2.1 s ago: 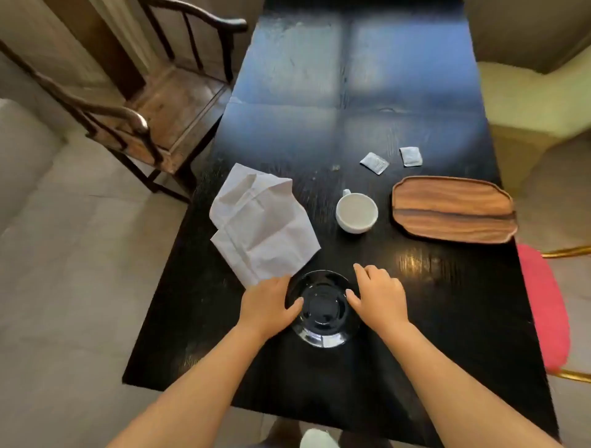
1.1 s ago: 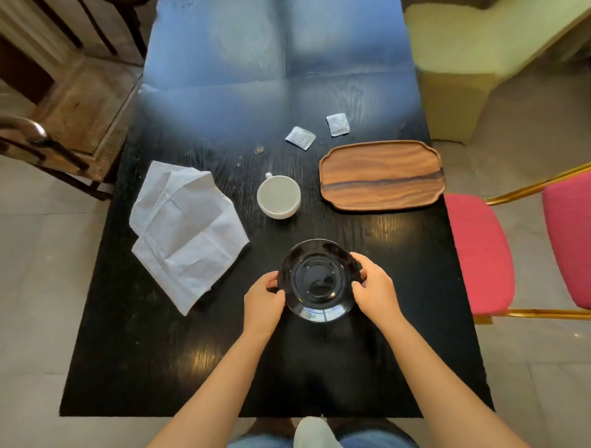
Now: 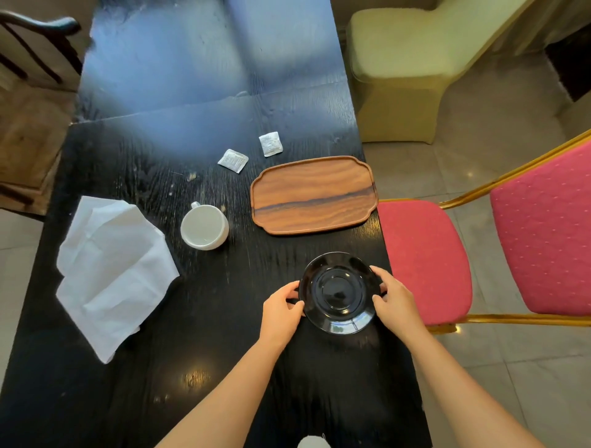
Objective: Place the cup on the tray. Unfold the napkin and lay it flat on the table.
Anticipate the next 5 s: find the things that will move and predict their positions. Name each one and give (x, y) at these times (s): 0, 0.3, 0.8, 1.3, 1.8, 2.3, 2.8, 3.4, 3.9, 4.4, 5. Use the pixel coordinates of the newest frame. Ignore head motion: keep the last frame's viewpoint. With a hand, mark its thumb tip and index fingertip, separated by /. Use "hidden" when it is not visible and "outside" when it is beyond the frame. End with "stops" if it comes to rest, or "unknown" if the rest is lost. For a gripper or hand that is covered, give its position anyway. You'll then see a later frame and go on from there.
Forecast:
black saucer: (339, 293) (312, 300) stops
white cup: (204, 227) (204, 227) (204, 227) (210, 228) (256, 249) (335, 284) (339, 289) stops
left hand: (303, 303)/(303, 280) (268, 291)/(265, 275) (202, 265)/(198, 239) (198, 249)/(194, 232) (244, 264)/(242, 249) (318, 292)/(312, 273) (321, 295)/(315, 276) (323, 301)/(314, 281) (316, 305)/(307, 283) (203, 302)/(199, 293) (31, 376)/(32, 346)
right hand: (376, 297)/(368, 267) (352, 270)/(357, 248) (230, 244)/(218, 220) (233, 244)/(237, 239) (281, 268)/(277, 237) (357, 286)/(351, 267) (359, 291)/(357, 272) (365, 291)/(359, 275) (367, 290)/(367, 275) (256, 303)/(260, 290) (90, 359)/(96, 330)

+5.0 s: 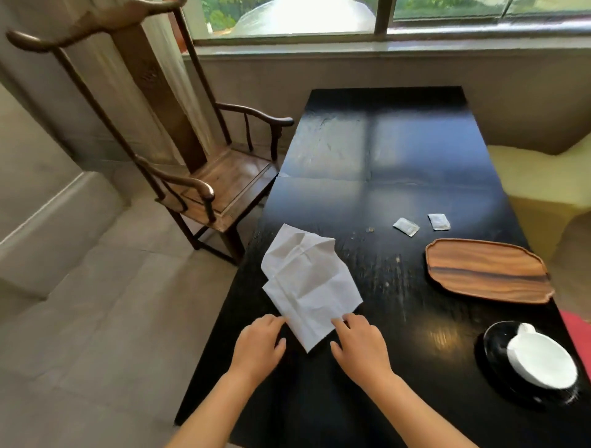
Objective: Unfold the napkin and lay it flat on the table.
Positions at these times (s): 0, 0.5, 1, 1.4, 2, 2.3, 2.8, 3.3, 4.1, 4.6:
white cloth napkin: (310, 285) (310, 285) (308, 276) (303, 265) (282, 283) (302, 264) (342, 180) (316, 289) (318, 344) (320, 349)
left hand: (288, 333)/(287, 312) (305, 343)/(303, 308) (298, 306)/(300, 304) (290, 259)/(293, 257) (247, 255)/(248, 257) (248, 208)/(248, 210) (243, 129)/(245, 131) (241, 327)/(240, 332) (234, 437)/(234, 440) (258, 430)/(262, 411)
right hand: (332, 336)/(334, 316) (321, 367)/(314, 332) (314, 311)/(313, 313) (310, 273)/(309, 270) (366, 246)/(364, 247) (402, 203)/(394, 204) (443, 132)/(440, 135) (392, 372)/(389, 368) outside outside/(373, 432)

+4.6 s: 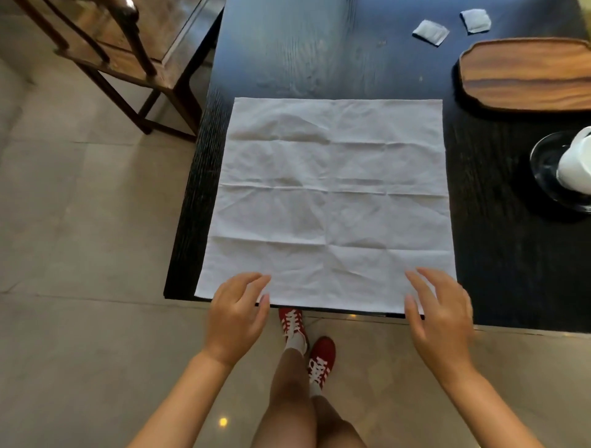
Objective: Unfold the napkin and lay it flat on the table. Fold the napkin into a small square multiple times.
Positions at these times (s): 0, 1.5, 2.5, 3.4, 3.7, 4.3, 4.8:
white cloth napkin: (331, 199) (331, 199) (331, 199) (331, 199) (332, 198) (332, 211) (335, 198)
left hand: (272, 285)/(271, 268) (273, 190)/(263, 155) (280, 129)/(281, 101) (282, 301)/(279, 267) (257, 314)/(272, 284) (257, 306)/(267, 299) (255, 186)/(260, 185)
right hand: (403, 290)/(406, 267) (398, 198)/(406, 170) (390, 132)/(391, 106) (376, 293)/(375, 263) (393, 322)/(379, 285) (409, 326)/(393, 311) (418, 202)/(414, 200)

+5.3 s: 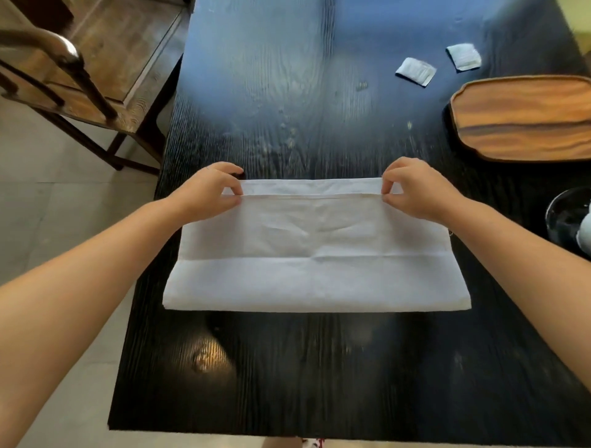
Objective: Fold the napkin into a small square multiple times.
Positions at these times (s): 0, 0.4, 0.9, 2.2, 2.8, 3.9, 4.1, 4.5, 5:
white cloth napkin: (315, 249) (314, 237) (326, 301) (329, 328) (329, 328) (329, 328) (329, 328) (328, 330) (305, 361)
left hand: (238, 197)/(239, 198) (236, 177)/(239, 175) (244, 235)/(243, 237) (347, 345)/(329, 294) (265, 366)/(242, 309) (272, 404)/(255, 329) (272, 403)/(254, 327) (272, 402)/(254, 328) (266, 352)/(253, 309)
right hand: (384, 197)/(385, 200) (385, 175)/(381, 176) (400, 235)/(400, 238) (409, 281)/(421, 242) (351, 305)/(373, 258) (414, 392)/(440, 340) (443, 389)/(488, 355) (486, 379)/(485, 374) (400, 374)/(401, 372)

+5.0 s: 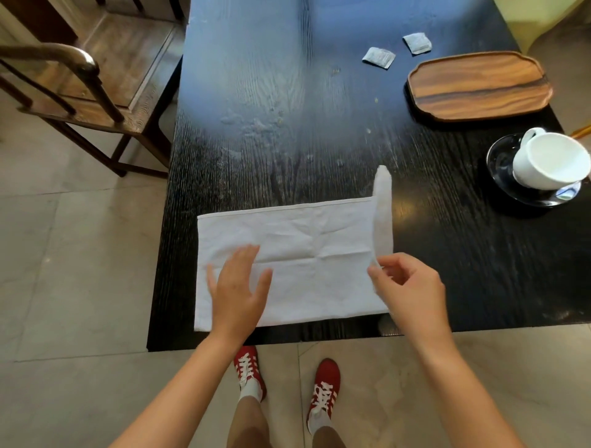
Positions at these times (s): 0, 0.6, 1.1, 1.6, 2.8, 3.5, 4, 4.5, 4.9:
white cloth napkin: (300, 260) (264, 259) (253, 263) (252, 265) (260, 268) (260, 268) (260, 268) (263, 268) (265, 288)
left hand: (270, 264)/(258, 245) (232, 217)/(240, 212) (198, 238)/(202, 239) (194, 240)/(198, 240) (228, 249)/(223, 220) (255, 295)/(251, 259) (246, 297)/(242, 260) (228, 346)/(229, 311) (212, 345)/(218, 335)
right hand: (371, 264)/(371, 262) (230, 285)/(232, 272) (197, 323)/(190, 313) (195, 321)/(195, 325) (267, 245)/(277, 213) (303, 239)/(318, 207) (294, 310)/(298, 273) (311, 332)/(312, 290) (332, 340)/(323, 327)

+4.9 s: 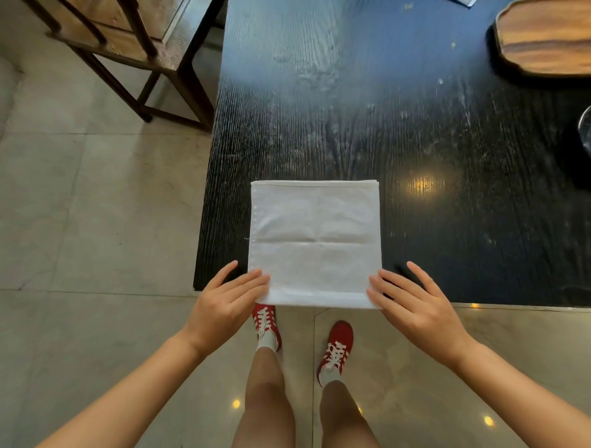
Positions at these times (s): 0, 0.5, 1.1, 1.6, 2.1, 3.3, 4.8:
white cloth napkin: (316, 242) (318, 218) (318, 212) (320, 215) (320, 215) (334, 237) (335, 202)
left hand: (260, 291)/(265, 283) (254, 239)/(253, 228) (261, 183)/(261, 171) (317, 218)/(313, 183) (304, 224)/(299, 189) (369, 224)/(382, 188) (323, 206)/(315, 169)
right hand: (381, 299)/(372, 286) (398, 244)/(392, 237) (382, 182)/(380, 185) (331, 215)/(332, 183) (341, 226)/(344, 189) (366, 289)/(347, 266) (355, 171)/(364, 148)

